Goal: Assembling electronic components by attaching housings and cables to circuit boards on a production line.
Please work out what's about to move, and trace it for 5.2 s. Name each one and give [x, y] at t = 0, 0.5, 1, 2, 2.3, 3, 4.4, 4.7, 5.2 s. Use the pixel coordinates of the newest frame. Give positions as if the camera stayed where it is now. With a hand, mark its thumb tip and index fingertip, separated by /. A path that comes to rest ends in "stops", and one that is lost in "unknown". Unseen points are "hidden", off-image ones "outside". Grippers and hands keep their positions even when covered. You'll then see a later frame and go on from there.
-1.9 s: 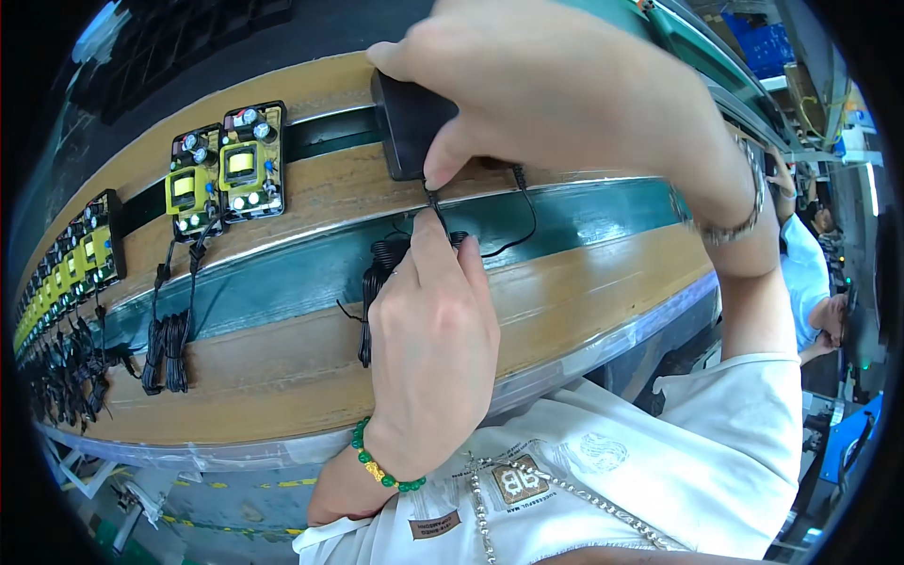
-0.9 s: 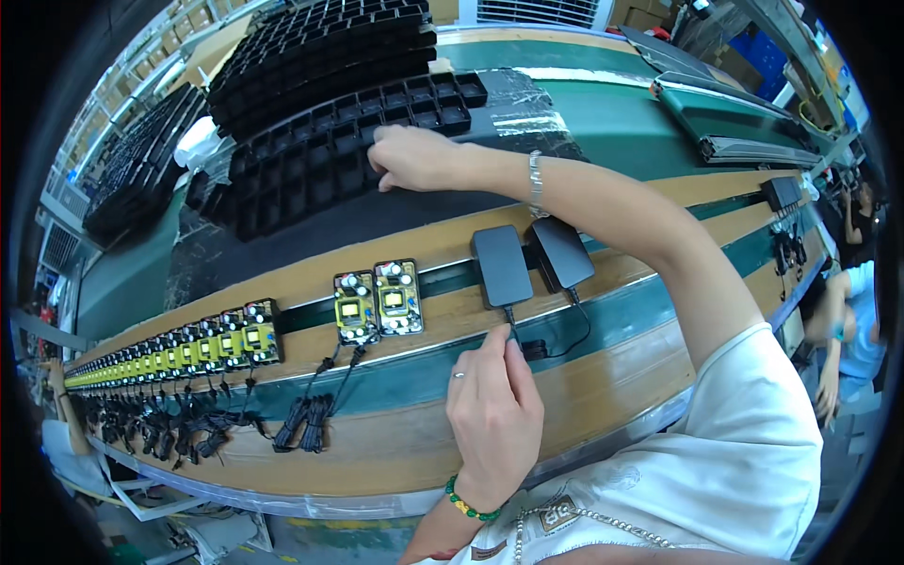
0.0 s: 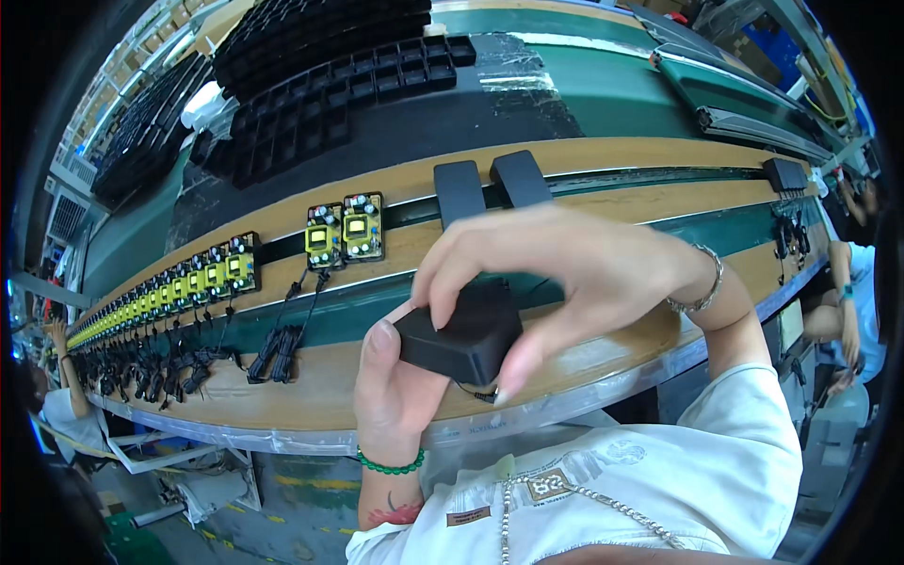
black adapter housing cover: [459, 333] [364, 189] hidden hidden hidden hidden [443, 131] stops
yellow circuit board with cable: [363, 227] [382, 228] [468, 182] [469, 164] [472, 158] [482, 170] [476, 219] [458, 224] [464, 225]
left hand: [379, 305]/[441, 288] [374, 286]/[354, 276] [464, 242]/[466, 249] [468, 222]/[470, 216] [470, 214]/[471, 205] [481, 226]/[479, 214] [460, 264]/[467, 237] [454, 265]/[466, 244] [452, 248]/[481, 257]
right hand: [500, 358]/[421, 285] [374, 203]/[325, 173] [473, 143]/[427, 125] unknown

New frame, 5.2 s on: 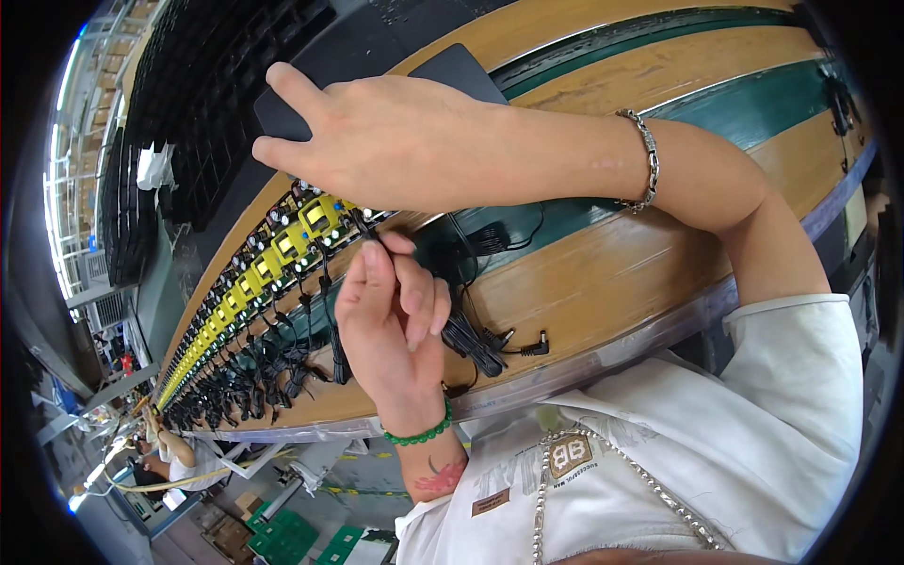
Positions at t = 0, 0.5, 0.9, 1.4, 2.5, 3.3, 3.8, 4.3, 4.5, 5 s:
black adapter housing cover: [284, 116] [284, 115] [286, 115] [300, 138] [197, 140] [360, 175] [357, 188] [374, 193] stops
black adapter housing cover: hidden hidden hidden hidden hidden hidden hidden [199, 138] [165, 196] [303, 167]
yellow circuit board with cable: [362, 212] [365, 206] [368, 201] [372, 195] [382, 182] hidden hidden hidden hidden hidden
yellow circuit board with cable: [322, 216] [322, 216] [322, 216] [322, 216] [322, 216] [322, 216] [322, 216] [322, 216] [322, 216] [354, 212]
left hand: [362, 242]/[398, 240] [364, 223]/[399, 232] [366, 222]/[406, 244] [380, 226]/[423, 242] [398, 226]/[438, 224] [398, 222]/[442, 222] [220, 176]/[220, 174] [223, 204]/[214, 182] [242, 274]/[217, 250] [361, 284]/[356, 262]
right hand: [359, 151]/[298, 132] [354, 159]/[308, 138] [348, 160]/[307, 131] [343, 183]/[291, 127] [190, 65]/[192, 93] [408, 195]/[340, 130] [406, 171]/[382, 134] [290, 144]/[221, 74] [215, 223]/[129, 133] [338, 193]/[287, 133]

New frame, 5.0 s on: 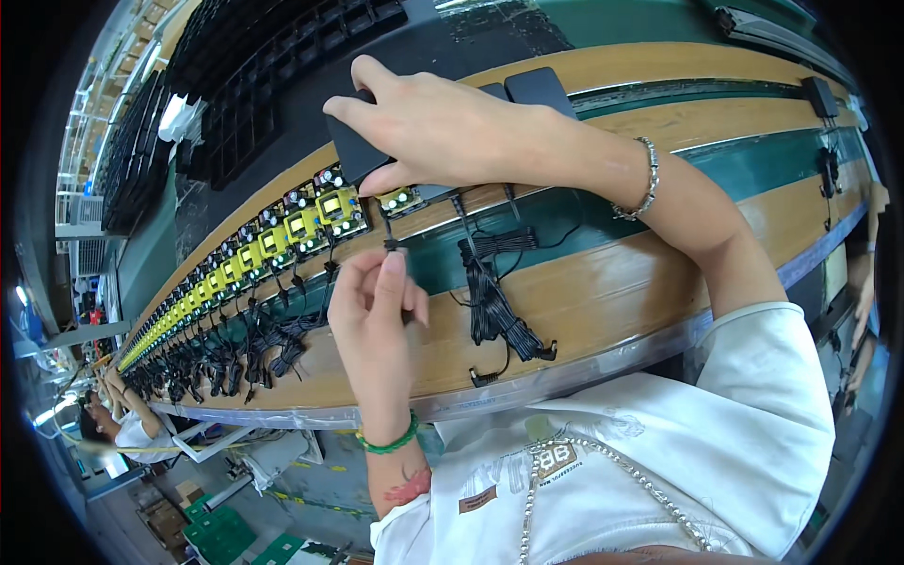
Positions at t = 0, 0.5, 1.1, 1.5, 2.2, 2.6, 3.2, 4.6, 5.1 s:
black adapter housing cover: [359, 144] [355, 145] [351, 151] [349, 150] [347, 162] hidden hidden [401, 184] [390, 178]
left hand: [387, 265]/[385, 245] [383, 244]/[402, 225] [364, 228]/[401, 228] [380, 218]/[416, 239] [379, 223]/[410, 259] [368, 218]/[397, 254] [375, 214]/[401, 251] [355, 248]/[374, 248] [268, 132]/[267, 131]
right hand: [384, 177]/[353, 109] [382, 173]/[372, 113] [373, 177]/[378, 127] [364, 178]/[382, 146] [372, 173]/[382, 154] [394, 167]/[397, 161] [374, 157]/[376, 140] [422, 170]/[420, 142] [421, 173]/[415, 164]

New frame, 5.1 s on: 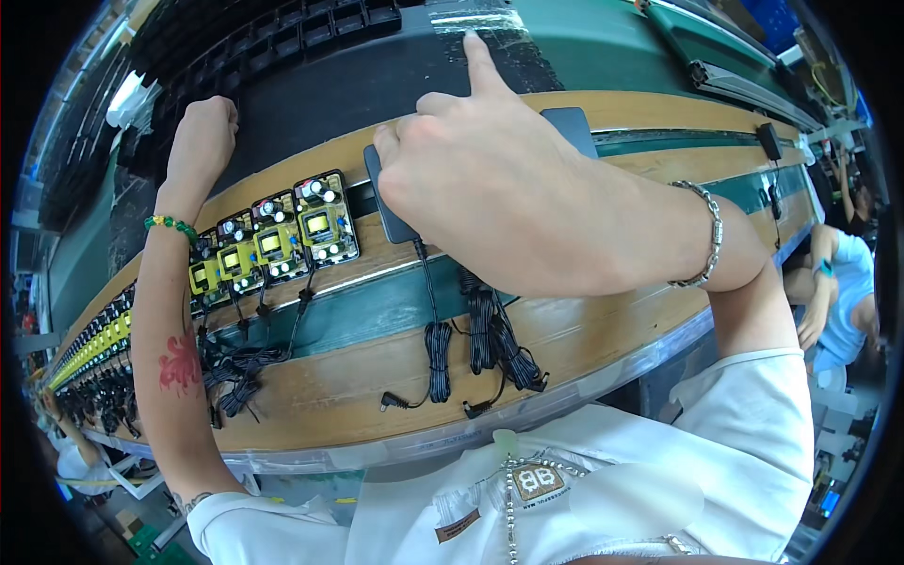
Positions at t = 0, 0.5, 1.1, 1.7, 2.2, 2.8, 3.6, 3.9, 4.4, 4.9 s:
black adapter housing cover: [390, 198] [405, 192] [479, 163] stops
black adapter housing cover: hidden [218, 87] [268, 310] [297, 187] [369, 176] [379, 157] [380, 127] [378, 132] [372, 139] [425, 174]
yellow circuit board with cable: [325, 219] [325, 219] [325, 219] [348, 246] [411, 225] [445, 216] [452, 212] [441, 218] [439, 217] hidden
left hand: [227, 127]/[225, 126] [223, 106]/[225, 102] [269, 351]/[263, 343] [332, 316]/[316, 296] [428, 281]/[418, 258] [405, 280]/[419, 274] [395, 237]/[431, 252] [390, 240]/[422, 269] [401, 243]/[429, 285] [419, 242]/[450, 272]
right hand: [430, 197]/[419, 186] [443, 194]/[427, 143] [387, 275]/[291, 147] [329, 223]/[275, 136] [407, 202]/[330, 125] [402, 192]/[379, 115] [392, 169]/[389, 112] [400, 172]/[390, 120] [388, 170]/[383, 121] [408, 203]/[415, 145]

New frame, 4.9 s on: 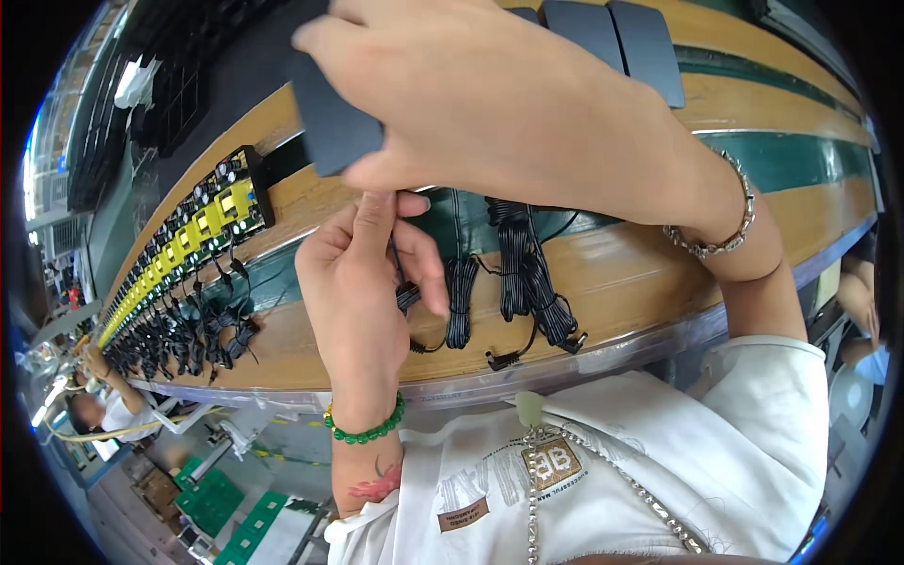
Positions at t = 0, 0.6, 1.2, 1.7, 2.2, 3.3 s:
black adapter housing cover: [336, 113] [340, 135] [327, 137] [333, 129] stops
black adapter housing cover: hidden hidden hidden [174, 80] [148, 160] [289, 90]
yellow circuit board with cable: [240, 195] [240, 195] [240, 195] [240, 195] hidden [338, 164]
left hand: [374, 185]/[418, 219] [395, 190]/[438, 208] [190, 114]/[187, 112] [184, 112]/[186, 109] [210, 279]/[186, 271] [309, 238]/[322, 206]
right hand: [344, 145]/[350, 76] [404, 142]/[374, 63] [398, 134]/[404, 94] [415, 121]/[368, 35] unknown

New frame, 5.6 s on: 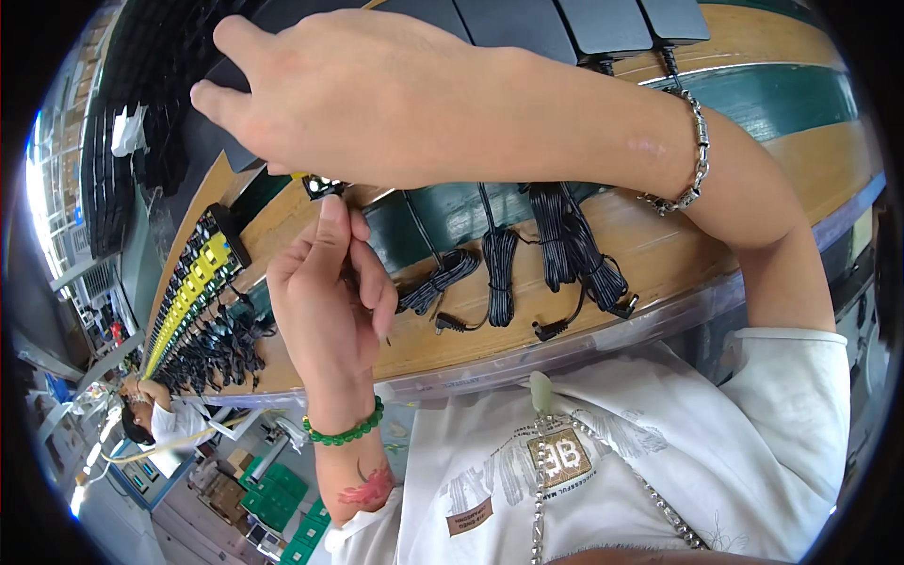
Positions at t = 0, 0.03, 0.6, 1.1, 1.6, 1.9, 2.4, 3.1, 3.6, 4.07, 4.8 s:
black adapter housing cover: [237, 120] [237, 120] [311, 146] [322, 133] [337, 120] [330, 120] [337, 143] [202, 241] [202, 241] hidden hidden
black adapter housing cover: hidden hidden hidden hidden hidden hidden hidden [126, 301] [175, 205] [289, 91] [287, 95]
yellow circuit board with cable: [219, 243] [219, 243] [219, 243] [219, 243] [219, 243] [219, 243] [219, 243] [219, 243] [219, 243] [311, 163] [341, 164]
left hand: [323, 196]/[359, 233] [323, 195]/[361, 230] [353, 201]/[398, 212] [365, 187]/[413, 203] [376, 182]/[422, 198] [380, 196]/[424, 206] [172, 172]/[171, 182] [185, 322]/[161, 330] [259, 302]/[239, 294] [329, 215]/[334, 187] [329, 209]/[374, 210]
right hand: [318, 129]/[273, 100] [315, 128]/[278, 98] [350, 163]/[296, 105] [370, 146]/[298, 68] [385, 138]/[292, 63] [373, 147]/[329, 68] [379, 140]/[362, 102] [192, 363]/[70, 280] [199, 228]/[143, 178] [316, 109]/[245, 94] [325, 125]/[271, 80]

